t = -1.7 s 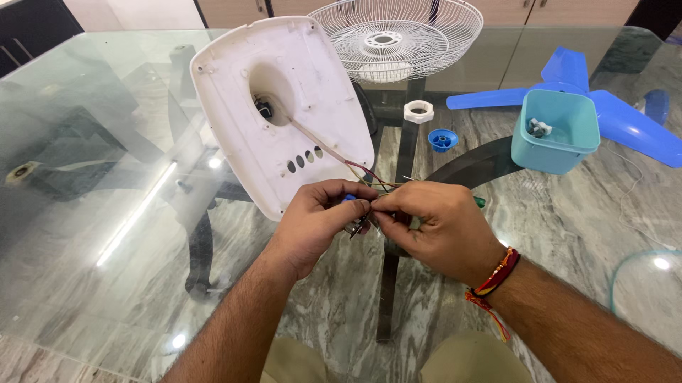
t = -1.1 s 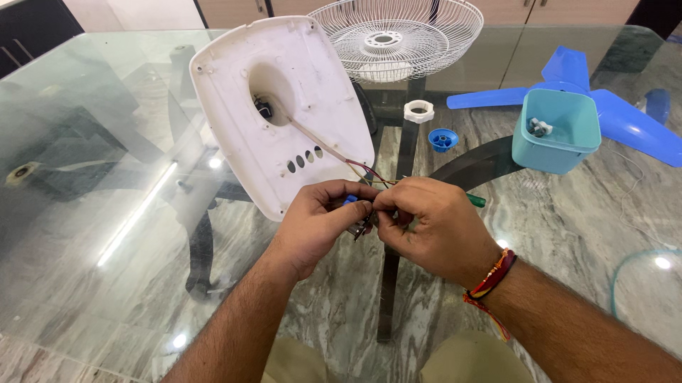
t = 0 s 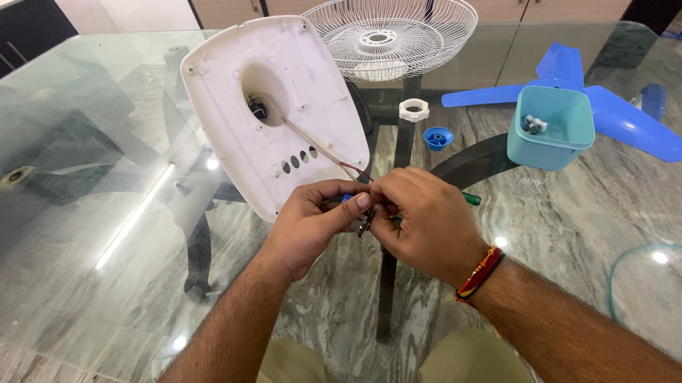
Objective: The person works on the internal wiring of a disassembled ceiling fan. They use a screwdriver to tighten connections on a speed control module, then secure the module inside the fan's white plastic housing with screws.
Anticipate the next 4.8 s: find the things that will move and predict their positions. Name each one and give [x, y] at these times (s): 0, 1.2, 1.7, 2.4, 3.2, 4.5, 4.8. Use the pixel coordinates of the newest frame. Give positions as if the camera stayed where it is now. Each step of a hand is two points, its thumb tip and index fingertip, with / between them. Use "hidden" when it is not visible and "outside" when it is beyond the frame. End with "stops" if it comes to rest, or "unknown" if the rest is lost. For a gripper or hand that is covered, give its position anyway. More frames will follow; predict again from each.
black switch module with blue buttons: [360, 213] [343, 192] [349, 188] [366, 165] [381, 161] [384, 162] [386, 163]
left hand: [363, 198]/[372, 194] [357, 196]/[349, 160] [358, 208]/[349, 161] [381, 192]/[358, 145] [399, 189]/[368, 141] [400, 193]/[377, 140] [402, 193]/[382, 138]
right hand: [374, 213]/[379, 201] [437, 177]/[430, 169] [434, 203]/[422, 202] [435, 170]/[429, 171] [417, 179]/[412, 174] [415, 184]/[411, 175] [415, 183]/[411, 168]

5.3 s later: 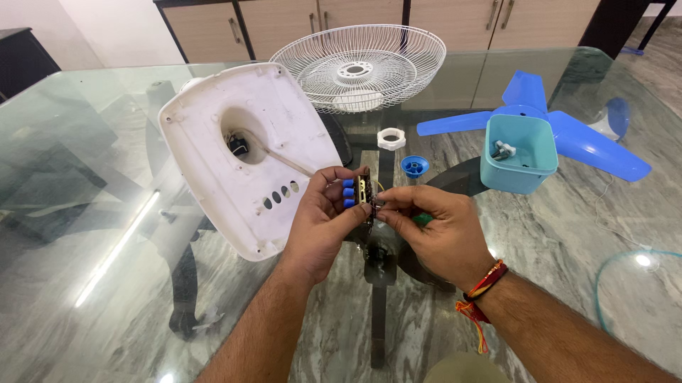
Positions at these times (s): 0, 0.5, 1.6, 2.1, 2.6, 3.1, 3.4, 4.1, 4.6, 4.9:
black switch module with blue buttons: [359, 194] [360, 195] [362, 197] [362, 195] [363, 196] [361, 195] [360, 194] [359, 195] [357, 199] [342, 194]
right hand: [385, 217]/[381, 199] [383, 221]/[377, 205] [382, 221]/[384, 213] [387, 216]/[387, 203] [385, 218]/[383, 209] [385, 218]/[383, 206] [386, 214]/[386, 206] [384, 218]/[386, 210] [382, 224]/[382, 215] [407, 204]/[399, 193]

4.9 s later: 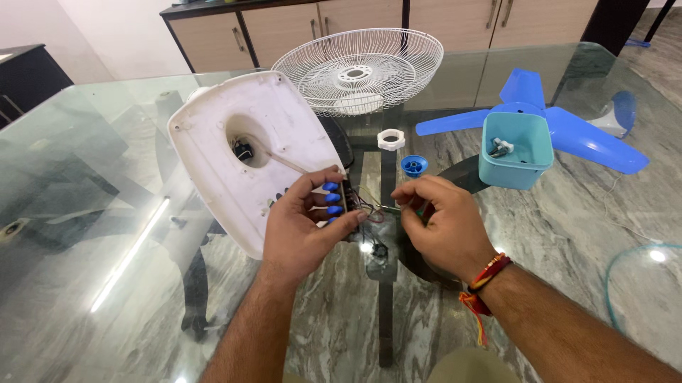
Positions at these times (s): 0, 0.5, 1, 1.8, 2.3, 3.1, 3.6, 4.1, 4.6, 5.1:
black switch module with blue buttons: [341, 199] [326, 204] [352, 220] [380, 195] [357, 221] [343, 223] [331, 241] [335, 204] [321, 193] [322, 200]
white plastic fan housing: [255, 160] [255, 160] [255, 160] [263, 166] [255, 164] [255, 164] [255, 164] [255, 164] [262, 170] [269, 166]
left hand: [361, 215]/[345, 177] [337, 222]/[319, 178] [355, 237]/[337, 198] [261, 204]/[239, 188] [307, 197]/[316, 183] [288, 145]/[295, 136] [289, 153]/[293, 143] [257, 194]/[239, 168] [250, 218]/[248, 205] [308, 225]/[280, 204]
right hand: [404, 208]/[397, 197] [386, 210]/[382, 194] [372, 224]/[365, 201] [398, 198]/[403, 184] [362, 238]/[369, 210] [362, 209]/[378, 159] [330, 222]/[334, 180] [330, 151]/[334, 156] [311, 150]/[316, 154] [320, 155]/[320, 159]

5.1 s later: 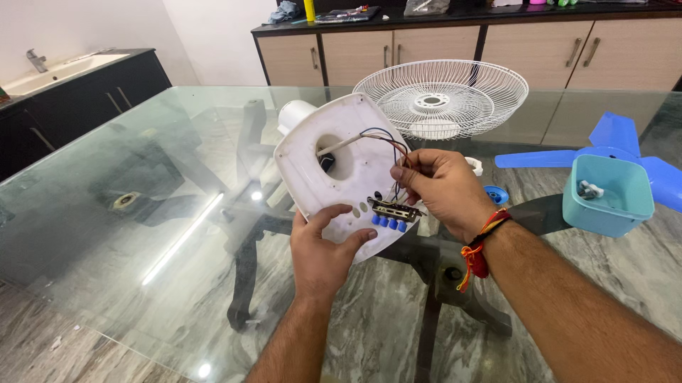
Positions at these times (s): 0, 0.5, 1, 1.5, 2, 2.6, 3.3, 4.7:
black switch module with blue buttons: [393, 214] [391, 220] [389, 223] [375, 217] [361, 205] [380, 203] [371, 211] [365, 209]
white plastic fan housing: [346, 176] [345, 172] [337, 170] [329, 170] [348, 170] stops
left hand: [375, 235]/[350, 212] [356, 224]/[335, 188] [368, 227]/[371, 212] [363, 229]/[356, 206] [350, 223]/[340, 203] [345, 226]/[302, 199] [335, 232]/[330, 193] [342, 212]/[328, 198]
right hand: [396, 172]/[394, 176] [401, 175]/[396, 178] [395, 180]/[386, 185] [392, 193]/[385, 179] [403, 189]/[392, 179] [408, 193]/[405, 190] [397, 209]/[395, 198] [397, 214]/[390, 200]

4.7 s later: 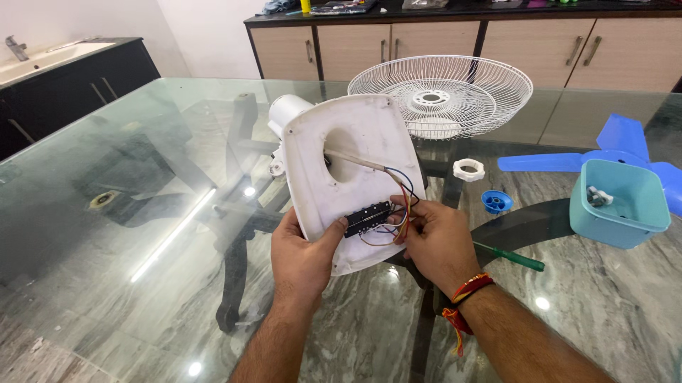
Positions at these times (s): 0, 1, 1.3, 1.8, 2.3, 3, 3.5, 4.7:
left hand: [343, 221]/[328, 206] [331, 219]/[330, 204] [338, 224]/[331, 203] [339, 229]/[328, 200] [334, 227]/[329, 200] [346, 233]/[333, 209] [345, 229]/[340, 216] [350, 235]/[348, 225]
right hand: [400, 222]/[392, 207] [403, 224]/[391, 205] [398, 225]/[389, 203] [400, 221]/[392, 204] [402, 221]/[396, 206] [409, 215]/[411, 190] [378, 225]/[375, 215] [363, 232]/[360, 218]

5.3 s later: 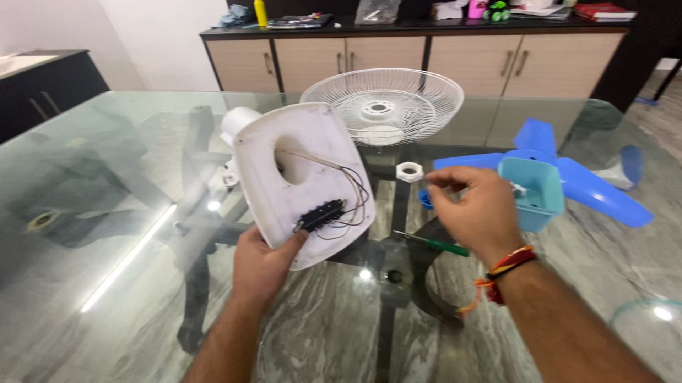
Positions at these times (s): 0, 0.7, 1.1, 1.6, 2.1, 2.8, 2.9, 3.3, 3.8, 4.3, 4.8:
teal plastic container: [532, 193] [506, 204] [415, 253] [411, 252] [411, 252] [411, 252] [411, 252] [416, 249] [473, 231] [480, 226] [480, 226]
right hand: [430, 188]/[428, 175] [504, 221]/[492, 209] [457, 291]/[437, 295] [440, 242]/[427, 234] [435, 243]/[423, 250] [407, 235]/[399, 237] [397, 238]/[402, 233] [410, 236]/[411, 231] [468, 221]/[470, 216] [358, 200]/[358, 197] [307, 236]/[303, 230]

